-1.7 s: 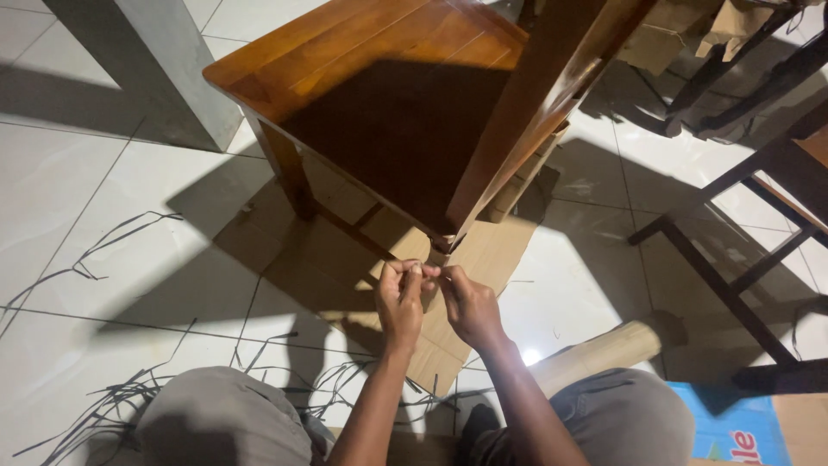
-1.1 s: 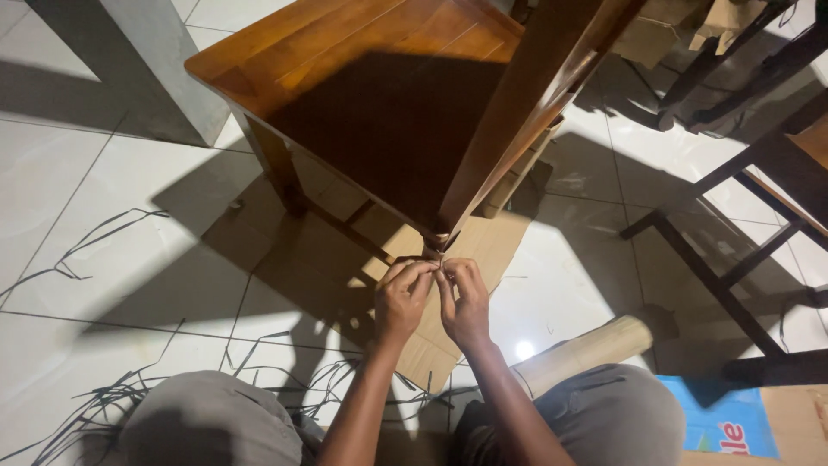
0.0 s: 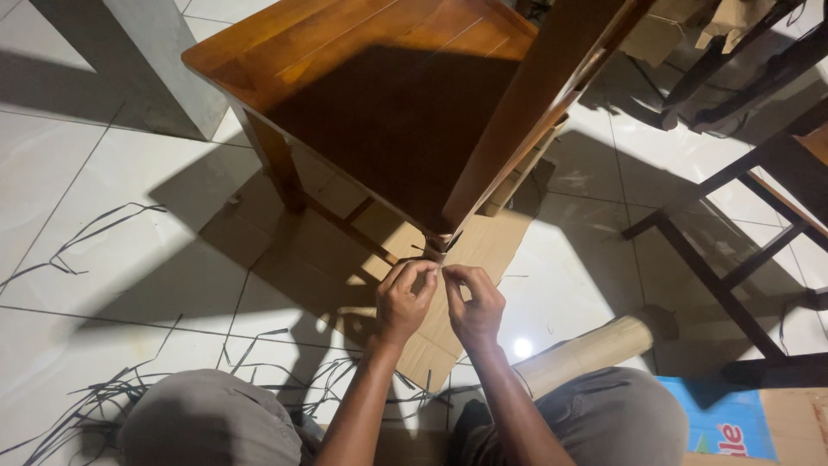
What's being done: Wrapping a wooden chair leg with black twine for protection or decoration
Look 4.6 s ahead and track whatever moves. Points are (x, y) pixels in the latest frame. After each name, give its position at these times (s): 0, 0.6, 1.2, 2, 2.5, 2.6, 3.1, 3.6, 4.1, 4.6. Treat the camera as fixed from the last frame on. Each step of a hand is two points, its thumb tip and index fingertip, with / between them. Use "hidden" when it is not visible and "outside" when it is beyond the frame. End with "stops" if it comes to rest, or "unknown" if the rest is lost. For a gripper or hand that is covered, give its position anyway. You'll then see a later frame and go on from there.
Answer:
left hand: (432, 269)/(436, 267) (432, 268)/(436, 267) (436, 279)/(436, 273) (416, 262)/(422, 268) (414, 262)/(423, 266) (413, 263)/(421, 269) (418, 286)/(410, 285) (418, 290)/(418, 297) (416, 265)/(421, 261) (423, 273)/(428, 256)
right hand: (447, 273)/(447, 272) (442, 281)/(439, 274) (436, 282)/(434, 279) (460, 272)/(459, 273) (465, 280)/(462, 291) (457, 285)/(456, 295) (426, 295)/(445, 261) (430, 291)/(444, 258) (429, 293)/(441, 261) (448, 271)/(450, 258)

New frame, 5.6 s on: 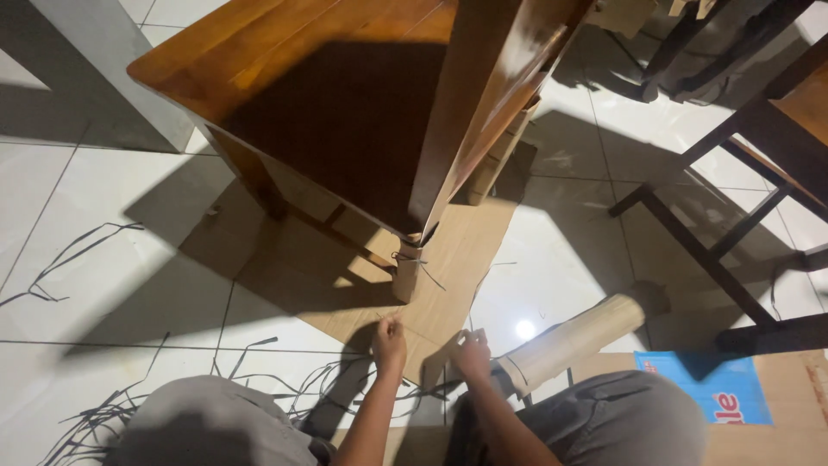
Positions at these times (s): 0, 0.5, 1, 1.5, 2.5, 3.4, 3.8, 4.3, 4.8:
black twine piece: (427, 339) (434, 329) (415, 320) (413, 325) (439, 294) (398, 268) (416, 289) (420, 289) (421, 295)
left hand: (400, 321)/(401, 318) (420, 338)/(424, 331) (406, 329)/(408, 328) (406, 335)/(407, 326) (391, 291)/(390, 280) (383, 270)/(384, 261) (397, 290)/(394, 290) (417, 288)/(417, 287) (424, 289)/(422, 289)
right hand: (451, 347)/(463, 333) (449, 343)/(449, 329) (415, 347)/(409, 341) (423, 343)/(412, 348) (441, 263)/(438, 269) (435, 256)/(428, 264) (435, 278)/(434, 278) (428, 297)/(420, 286) (422, 312)/(417, 305)

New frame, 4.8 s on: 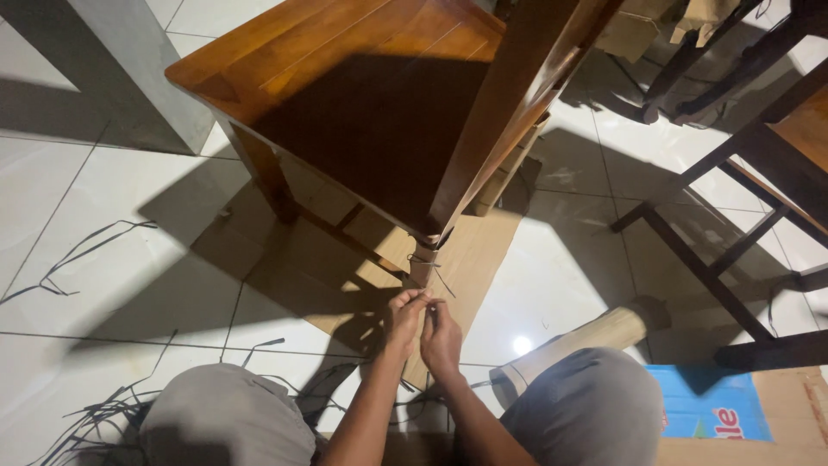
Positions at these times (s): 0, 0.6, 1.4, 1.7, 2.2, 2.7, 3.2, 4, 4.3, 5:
left hand: (431, 292)/(429, 292) (423, 300)/(423, 295) (417, 305)/(417, 296) (420, 303)/(421, 300) (421, 299)/(420, 299) (420, 300)/(419, 299) (419, 302)/(421, 302) (409, 286)/(420, 293) (422, 300)/(428, 290) (405, 294)/(403, 295)
right hand: (430, 314)/(425, 307) (424, 326)/(422, 314) (422, 291)/(423, 293) (425, 304)/(427, 308) (431, 319)/(431, 320) (429, 304)/(429, 307) stops

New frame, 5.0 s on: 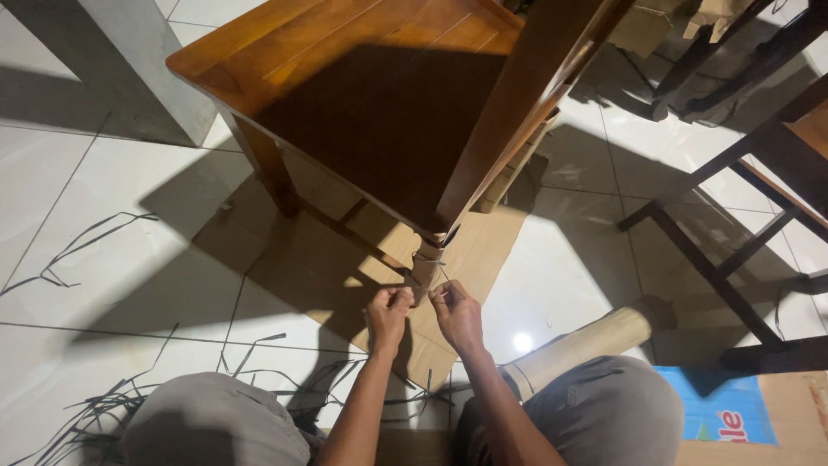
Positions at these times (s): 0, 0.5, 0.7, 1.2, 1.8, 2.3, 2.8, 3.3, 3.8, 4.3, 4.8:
left hand: (408, 291)/(406, 292) (401, 287)/(396, 283) (401, 286)/(392, 283) (405, 289)/(408, 291) (412, 297)/(417, 302) (411, 287)/(415, 290) (422, 290)/(419, 293) (423, 290)/(424, 299) (421, 285)/(420, 289) stops

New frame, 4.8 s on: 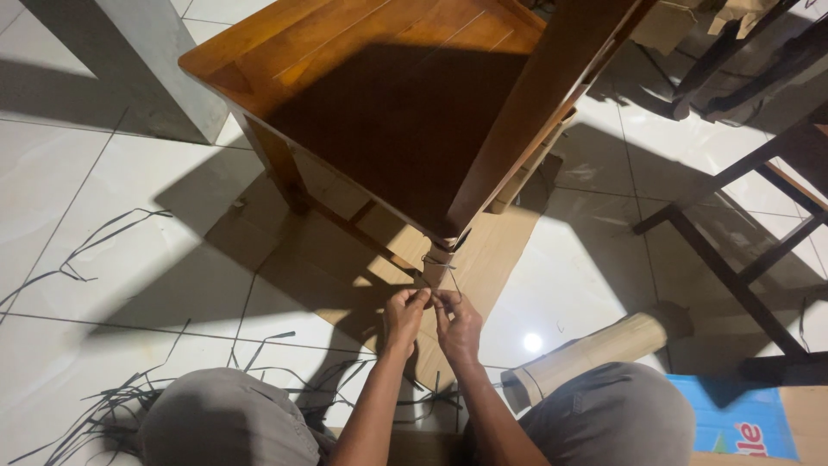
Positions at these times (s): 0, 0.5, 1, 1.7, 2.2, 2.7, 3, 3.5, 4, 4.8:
right hand: (434, 299)/(436, 297) (437, 302)/(435, 297) (437, 303)/(430, 299) (435, 300)/(432, 297) (434, 298)/(431, 300) (439, 298)/(438, 296) (438, 299)/(439, 296) (441, 305)/(438, 308) (443, 308)/(440, 311) (447, 288)/(442, 293)

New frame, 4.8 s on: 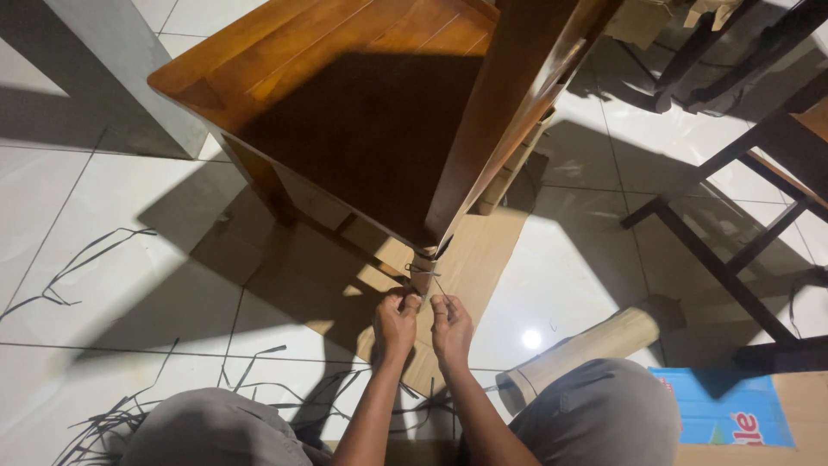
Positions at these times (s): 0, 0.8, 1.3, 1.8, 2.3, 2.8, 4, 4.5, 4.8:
black twine piece: (426, 299) (427, 299) (428, 295) (429, 301) (429, 295) (427, 300) (424, 310) stops
right hand: (436, 298)/(431, 303) (432, 298)/(430, 303) (439, 296)/(436, 300) (441, 294)/(437, 297) (442, 298)/(438, 297) (439, 315)/(438, 307) (434, 328)/(435, 328) stops

